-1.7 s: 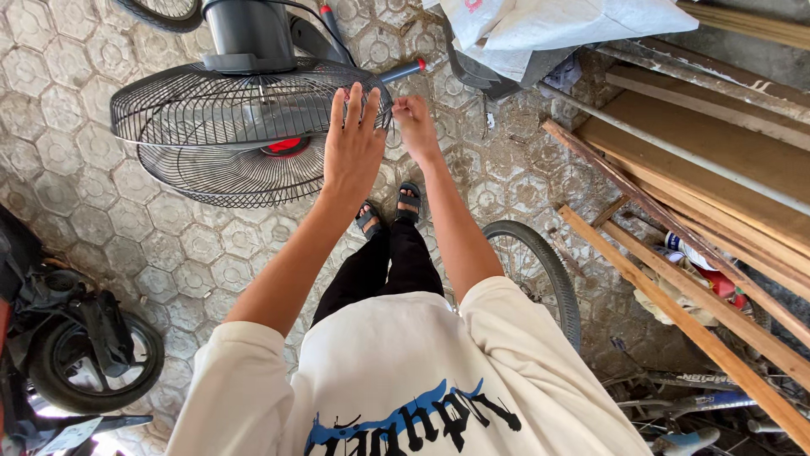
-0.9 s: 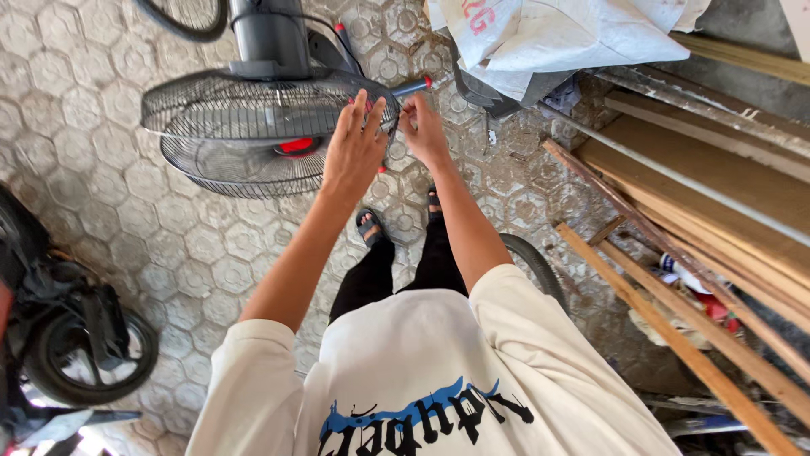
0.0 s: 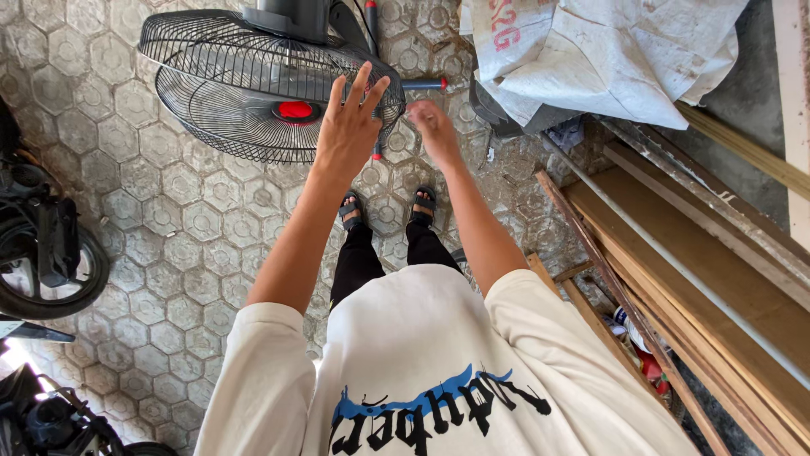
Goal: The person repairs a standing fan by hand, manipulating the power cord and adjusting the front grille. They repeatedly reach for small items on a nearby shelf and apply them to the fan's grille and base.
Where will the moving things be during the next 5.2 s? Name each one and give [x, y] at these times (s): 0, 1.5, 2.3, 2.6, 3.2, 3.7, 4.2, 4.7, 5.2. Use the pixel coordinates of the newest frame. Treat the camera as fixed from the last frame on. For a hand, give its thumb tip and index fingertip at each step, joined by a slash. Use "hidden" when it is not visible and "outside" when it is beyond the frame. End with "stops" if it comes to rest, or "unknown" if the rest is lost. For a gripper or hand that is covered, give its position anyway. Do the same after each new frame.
black wire front fan grille with red center badge: [276, 114] [279, 106] [286, 119] [286, 130] [273, 156] [289, 133] [304, 97] [332, 81] [335, 61]
short black tie wire: hidden [413, 108] [414, 132] [378, 177] [367, 171] [407, 110] [495, 2] outside outside
left hand: [370, 133]/[364, 137] [379, 126]/[373, 122] [371, 160]/[371, 156] [361, 180]/[363, 161] [331, 189]/[314, 185] [347, 128]/[341, 124] [396, 88]/[379, 66] [431, 72]/[408, 52] [420, 62]/[405, 47]
right hand: [415, 111]/[409, 108] [422, 117]/[430, 96] [430, 131]/[421, 125] [373, 182]/[369, 163] [387, 171]/[385, 156] [417, 101]/[415, 104] [511, 26]/[515, 24] outside outside

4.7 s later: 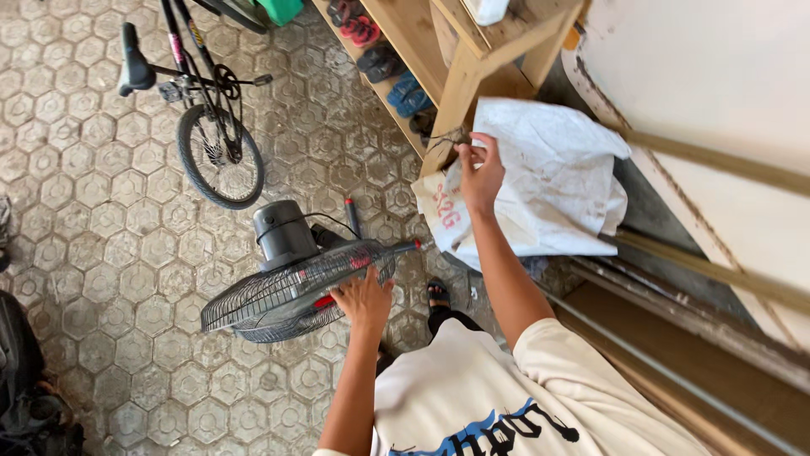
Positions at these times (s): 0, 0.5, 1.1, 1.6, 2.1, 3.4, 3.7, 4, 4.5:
black wire front fan grille with red center badge: [319, 304] [320, 290] [306, 319] [296, 359] [293, 362] [247, 366] [236, 367] [230, 351] [261, 336]
short black tie wire: [449, 138] [471, 37] [471, 37] hidden hidden hidden hidden hidden hidden
left hand: [392, 281]/[373, 270] [383, 275]/[369, 267] [355, 308]/[349, 293] [339, 360]/[333, 337] [271, 361]/[268, 352] [218, 409]/[217, 400] [199, 371]/[194, 358] [214, 327]/[215, 306] [235, 324]/[241, 321]
right hand: [465, 145]/[472, 139] [504, 43]/[512, 26] [359, 303]/[353, 297] [339, 350]/[338, 343] [334, 347]/[341, 337] [245, 353]/[250, 339] [247, 360]/[255, 349] [253, 354]/[257, 347] [279, 336]/[279, 335]

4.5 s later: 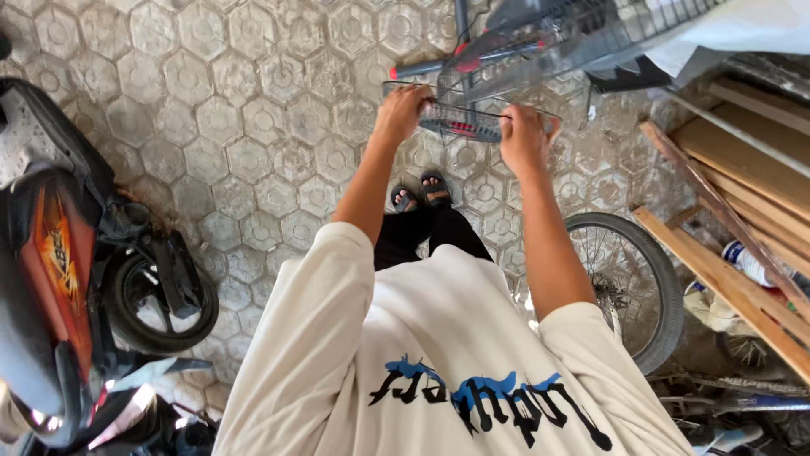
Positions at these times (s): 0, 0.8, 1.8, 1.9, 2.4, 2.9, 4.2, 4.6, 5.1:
black wire front fan grille with red center badge: [468, 122] [409, 91] [391, 81] [394, 80] [395, 88] [402, 88] [409, 97] [399, 92] [400, 87]
long thin black tie wire: hidden [418, 100] [404, 90] [405, 89] [407, 92] [417, 92] [425, 121] [414, 95] [414, 91]
left hand: [424, 107]/[430, 104] [413, 98]/[416, 89] [403, 88]/[404, 79] [402, 90]/[403, 81] [397, 90]/[402, 78] [404, 89]/[404, 84] [409, 96]/[406, 88] [402, 87]/[399, 82] [408, 86]/[405, 81]
right hand: [503, 120]/[503, 119] [418, 122]/[432, 113] [402, 105]/[402, 109] [397, 109]/[395, 114] [400, 124]/[440, 109] [434, 105]/[437, 100] [463, 135]/[484, 140] [421, 102]/[432, 100] [419, 101]/[415, 106]

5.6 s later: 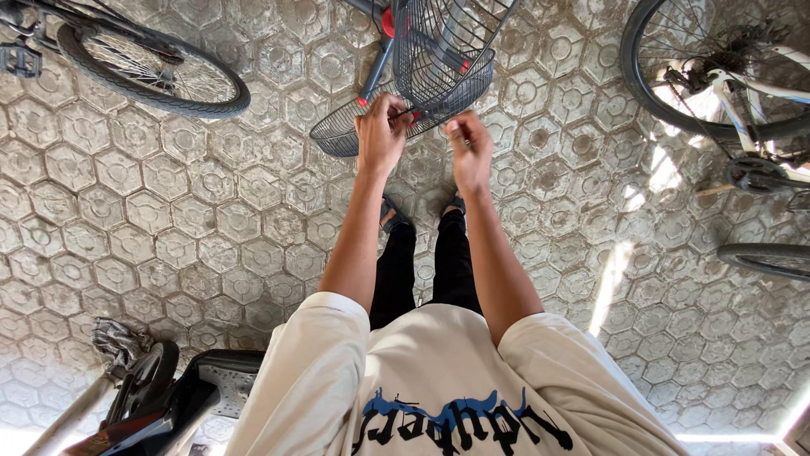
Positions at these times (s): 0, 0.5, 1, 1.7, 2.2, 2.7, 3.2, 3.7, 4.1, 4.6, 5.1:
black wire front fan grille with red center badge: [405, 117] [400, 132] [381, 124] [395, 128] [394, 128] [398, 127] [403, 127] [420, 121] [421, 117] [417, 120] [413, 123]
long thin black tie wire: [424, 117] [431, 129] [430, 127] [428, 124] [402, 113] [407, 120] [412, 115] [416, 113] [421, 113] [418, 116] [424, 119]
left hand: [411, 114]/[401, 108] [393, 110]/[392, 109] [386, 117]/[390, 111] [392, 114]/[391, 110] [394, 115]/[395, 113] [397, 112]/[400, 111] [397, 115]/[404, 111] [404, 113]/[402, 110] [408, 106]/[402, 108] [399, 116]/[402, 107] [392, 124]/[385, 120]
right hand: [452, 123]/[448, 131] [477, 117]/[478, 111] [407, 118]/[398, 104] [520, 103]/[528, 85] [415, 111]/[423, 111] [418, 121]/[418, 128] [432, 111]/[441, 83] [428, 116]/[423, 108] [429, 118]/[425, 110] [424, 119]/[428, 115] [433, 124]/[427, 114]

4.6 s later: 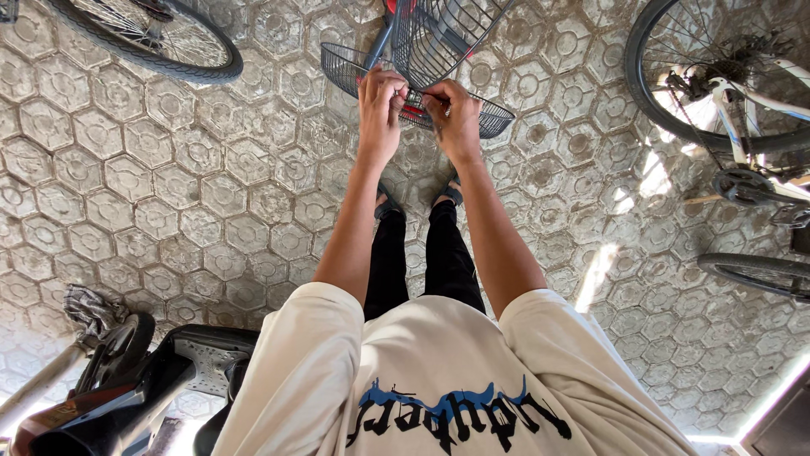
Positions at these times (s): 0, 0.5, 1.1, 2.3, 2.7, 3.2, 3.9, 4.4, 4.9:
black wire front fan grille with red center badge: [416, 99] [412, 102] [407, 94] [424, 110] [449, 148] [487, 248] [488, 345] [605, 280] outside
long thin black tie wire: [418, 95] [423, 99] [410, 99] [366, 136] [335, 124] [335, 200] [467, 334] [721, 223] outside
left hand: [398, 93]/[402, 84] [390, 102]/[382, 96] [410, 93]/[400, 95] [337, 120]/[337, 119] [326, 130]/[312, 113] [318, 195]/[289, 165] [476, 320]/[519, 286] [602, 190]/[614, 108] outside
right hand: [424, 99]/[428, 95] [433, 105]/[428, 94] [428, 103]/[426, 92] [441, 111]/[444, 109] [459, 143]/[464, 141] [473, 239]/[500, 211] [440, 326]/[479, 278] [670, 243]/[667, 239] outside

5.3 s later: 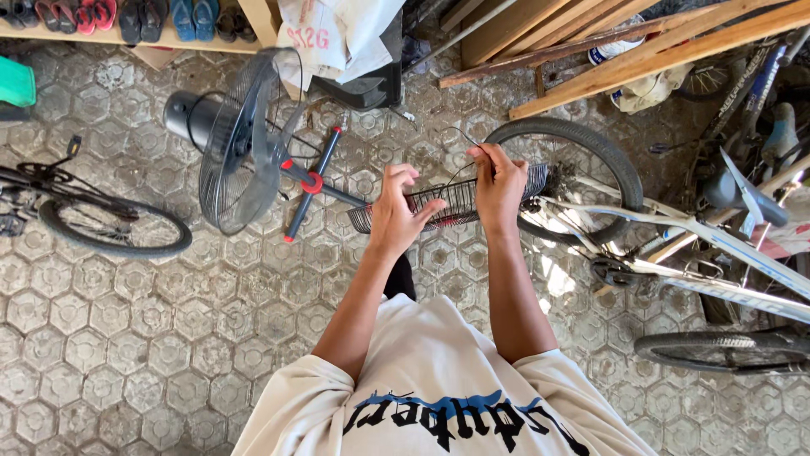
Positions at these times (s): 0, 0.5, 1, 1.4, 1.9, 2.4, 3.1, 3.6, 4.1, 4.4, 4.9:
black wire front fan grille with red center badge: [449, 203] [436, 48] outside outside outside outside outside outside outside outside outside
long thin black tie wire: [466, 139] outside outside outside outside outside outside outside outside outside outside
left hand: [443, 202]/[411, 174] [411, 40]/[401, 55] outside outside outside outside outside outside outside outside outside
right hand: [474, 150]/[473, 150] outside outside outside outside outside outside outside outside outside outside

